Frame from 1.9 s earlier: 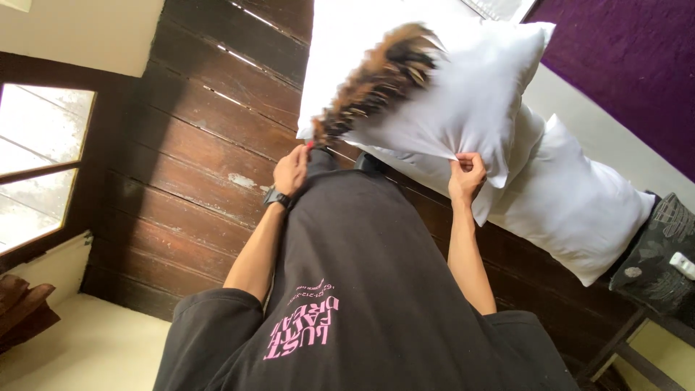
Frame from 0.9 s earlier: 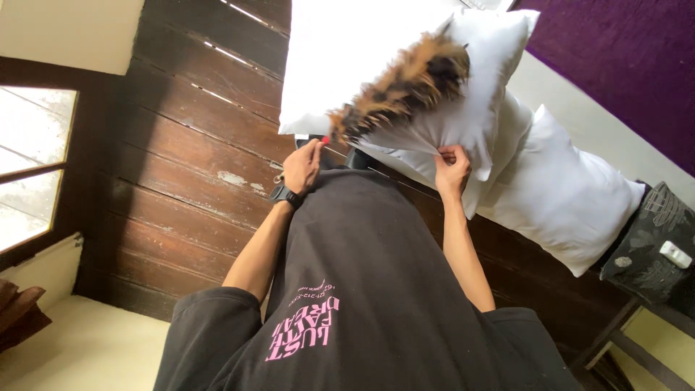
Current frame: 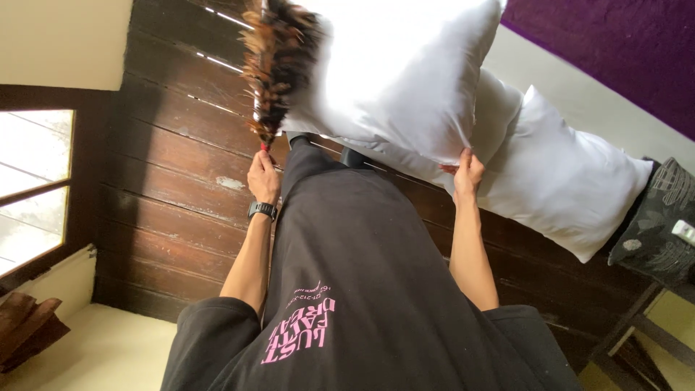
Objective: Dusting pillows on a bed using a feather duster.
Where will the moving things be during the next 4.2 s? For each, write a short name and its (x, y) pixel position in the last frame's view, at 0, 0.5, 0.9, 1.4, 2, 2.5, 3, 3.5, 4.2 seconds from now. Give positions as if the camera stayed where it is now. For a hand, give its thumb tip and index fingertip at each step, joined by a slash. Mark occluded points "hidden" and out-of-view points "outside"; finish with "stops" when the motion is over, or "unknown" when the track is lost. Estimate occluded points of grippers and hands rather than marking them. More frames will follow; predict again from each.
brown feather duster: (275, 65) (428, 89) (301, 72) (432, 77) (316, 55) (424, 81) (329, 49) (414, 97) (429, 91)
white pillow: (380, 60) (370, 61) (369, 58) (366, 55) (369, 58) (360, 54) (367, 54) (362, 52) (370, 48)
left hand: (262, 151)/(273, 158) (349, 144)/(352, 150) (274, 160)/(284, 166) (357, 142)/(361, 144) (283, 140)/(293, 148) (339, 135)/(333, 138) (303, 146)/(307, 145) (325, 165)/(328, 163) (333, 157)/(338, 152)
right hand: (469, 149)/(457, 151) (470, 149)/(457, 147) (472, 144)/(459, 142) (457, 143)/(452, 146) (421, 135)/(406, 140) (426, 138)/(413, 145) (433, 138)/(419, 143) (438, 130)/(431, 123) (474, 123)/(471, 120)

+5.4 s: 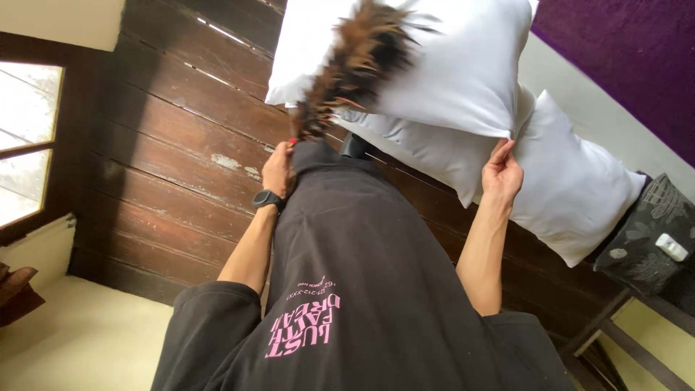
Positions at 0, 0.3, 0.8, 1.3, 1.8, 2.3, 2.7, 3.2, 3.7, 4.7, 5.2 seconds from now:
brown feather duster: (350, 72) (255, 88) (399, 77) (274, 100) (340, 46) (273, 117) (299, 42) (257, 133) (429, 54) (470, 121) (338, 39)
white pillow: (410, 49) (409, 58) (412, 75) (416, 75) (421, 77) (423, 75) (421, 71) (412, 62) (396, 54) (380, 48) (381, 50)
left hand: (293, 151)/(294, 148) (258, 166)/(263, 171) (316, 141)/(317, 141) (271, 170)/(277, 177) (294, 128)/(299, 132) (271, 173)/(281, 183) (280, 129)/(288, 132) (259, 170)/(267, 181) (350, 121)/(352, 120) (354, 156)/(352, 158) (294, 128)/(297, 136)
right hand: (510, 148)/(508, 141) (512, 155)/(510, 149) (503, 177)/(502, 174) (499, 178)/(500, 176) (500, 178)/(500, 177) (496, 178)/(497, 178) (498, 172)/(498, 176) (507, 164)/(504, 168) (475, 160)/(472, 161) (435, 139)/(443, 129) (452, 137)/(448, 137)

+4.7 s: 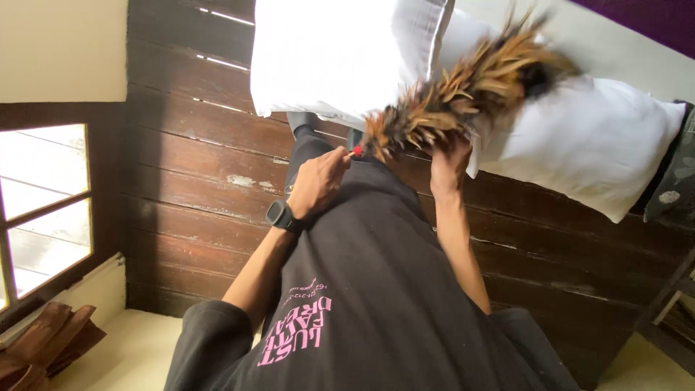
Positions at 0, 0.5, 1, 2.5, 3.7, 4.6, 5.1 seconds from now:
brown feather duster: (456, 100) (305, 51) (426, 96) (240, 67) (248, 89) (237, 88) (271, 85)
white pillow: (347, 49) (352, 50) (355, 47) (372, 51) (393, 48) (398, 57) (402, 54)
left hand: (345, 160)/(345, 162) (281, 145)/(287, 151) (320, 161)/(321, 164) (257, 155)/(264, 159) (261, 174)/(270, 172) (259, 165)/(267, 162) (279, 165)/(289, 172)
right hand: (422, 126)/(429, 114) (441, 120)/(439, 120) (449, 118)/(448, 112) (490, 123)/(492, 119) (520, 119)/(528, 113) (529, 136)/(536, 129) (523, 136)/(529, 132)

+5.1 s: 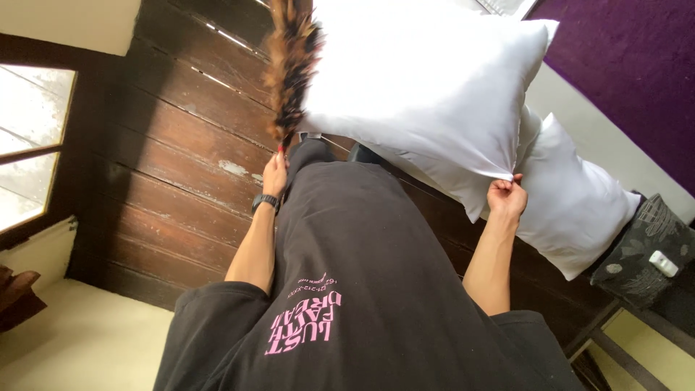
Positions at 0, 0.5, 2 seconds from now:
brown feather duster: (291, 71) (301, 53) (399, 60)
white pillow: (421, 74) (428, 71) (416, 37)
left hand: (281, 153)/(288, 161) (283, 140)/(290, 143) (322, 139)/(324, 133)
right hand: (514, 176)/(521, 173) (517, 170)/(522, 166) (539, 100)/(550, 97)

